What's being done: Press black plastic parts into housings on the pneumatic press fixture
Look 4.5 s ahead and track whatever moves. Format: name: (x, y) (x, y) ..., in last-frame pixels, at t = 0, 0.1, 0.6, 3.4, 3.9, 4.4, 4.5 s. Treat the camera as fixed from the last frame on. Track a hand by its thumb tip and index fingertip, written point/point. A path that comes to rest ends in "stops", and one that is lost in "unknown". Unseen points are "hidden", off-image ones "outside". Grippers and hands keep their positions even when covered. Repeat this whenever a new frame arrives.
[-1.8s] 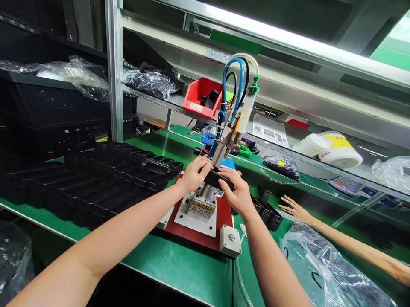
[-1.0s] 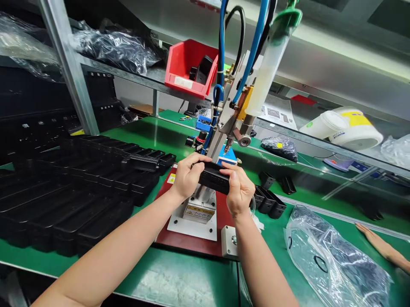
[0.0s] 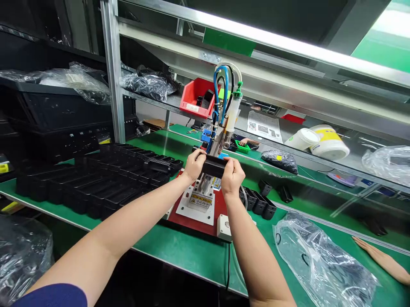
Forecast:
black plastic housing: (214, 165) (212, 176) (198, 216) hidden hidden hidden hidden
black L-shaped ribbed plastic part: (213, 172) (211, 184) (201, 227) hidden hidden hidden hidden
black L-shaped ribbed plastic part: hidden hidden hidden outside outside (161, 273) (163, 281)
left hand: (204, 157)/(206, 160) (203, 165)/(205, 166) (198, 228)/(201, 207) outside outside (141, 266)/(152, 260) (143, 265)/(149, 271)
right hand: (230, 161)/(222, 160) (230, 171)/(221, 169) (221, 204)/(210, 201) unknown

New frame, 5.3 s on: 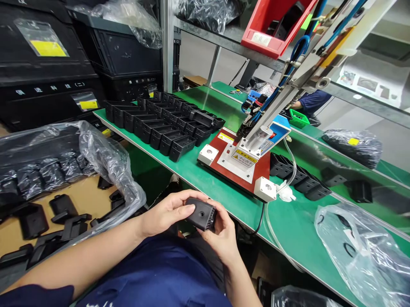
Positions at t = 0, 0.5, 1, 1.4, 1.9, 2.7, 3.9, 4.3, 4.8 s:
black L-shaped ribbed plastic part: (201, 214) (210, 220) (225, 228) (231, 226) (237, 222) (268, 159) (273, 131) (267, 134) (261, 133)
left hand: (196, 207)/(208, 200) (197, 206)/(207, 200) (203, 234)/(215, 200) (212, 243)/(223, 201) (223, 237)/(234, 207) (268, 150)/(265, 140) (268, 109)/(271, 118) (258, 118)/(265, 124) (237, 135)/(241, 126)
right hand: (199, 227)/(206, 204) (222, 217)/(218, 214) (233, 215)/(244, 234) (232, 215)/(253, 228) (233, 212)/(262, 214) (268, 166)/(279, 154) (282, 127)/(282, 123) (274, 133)/(276, 129) (294, 169)/(296, 163)

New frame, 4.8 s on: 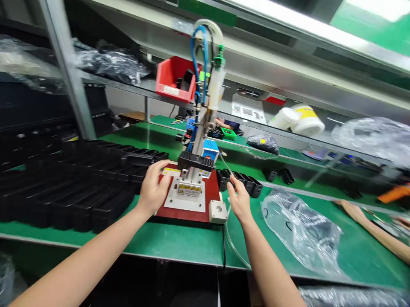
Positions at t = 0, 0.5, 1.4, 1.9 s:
black rubber ring: hidden (279, 214) (199, 149) (202, 151)
left hand: (169, 174)/(171, 163) (154, 211)/(157, 206) (151, 211)/(157, 205) (150, 211)/(157, 205)
right hand: (229, 182)/(230, 176) (271, 212)/(273, 211) (202, 148)/(196, 147) (205, 151)/(200, 149)

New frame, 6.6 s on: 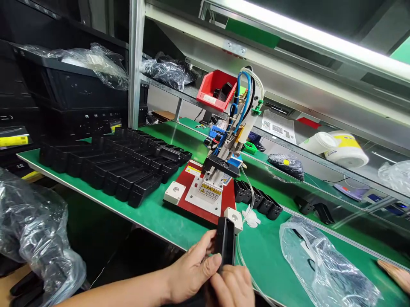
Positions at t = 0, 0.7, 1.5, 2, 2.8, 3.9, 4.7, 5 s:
black L-shaped ribbed plastic part: (222, 166) (222, 166) (222, 166) (222, 166) (222, 166) (222, 166) (226, 166) (232, 161)
black plastic housing: (225, 243) (197, 265) (218, 207) (195, 233) (231, 167) (226, 162) (226, 160) (232, 156)
left hand: (221, 256)/(225, 235) (202, 247)/(208, 251) (203, 188)/(206, 188) (213, 205)/(214, 200) (227, 168)/(227, 155) (216, 153)/(222, 153) (217, 152)/(221, 152) (218, 148)/(223, 148)
right hand: (216, 279)/(213, 279) (200, 293)/(207, 240) (219, 219)/(230, 200) (209, 258)/(221, 210) (233, 174)/(240, 162) (242, 164)/(233, 162) (243, 161)/(237, 159) (249, 158)/(242, 154)

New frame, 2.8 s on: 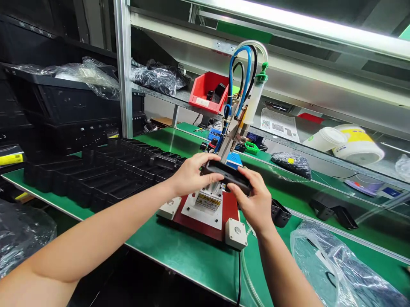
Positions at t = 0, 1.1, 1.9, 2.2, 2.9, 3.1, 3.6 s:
black L-shaped ribbed plastic part: (224, 182) (224, 182) (222, 174) (227, 169) (204, 250) (201, 256) (206, 263)
black plastic housing: (227, 175) (222, 169) (223, 166) (227, 161) (206, 237) (201, 243) (204, 246)
left hand: (222, 178)/(221, 162) (211, 159)/(217, 158) (212, 158)/(217, 158) (212, 154)/(217, 154) (208, 266)/(202, 227) (208, 266)/(197, 237) (208, 273)/(211, 234)
right hand: (229, 184)/(237, 169) (240, 171)/(230, 168) (240, 167)/(234, 164) (246, 163)/(239, 159) (200, 244)/(197, 226) (209, 234)/(200, 239) (224, 239)/(215, 243)

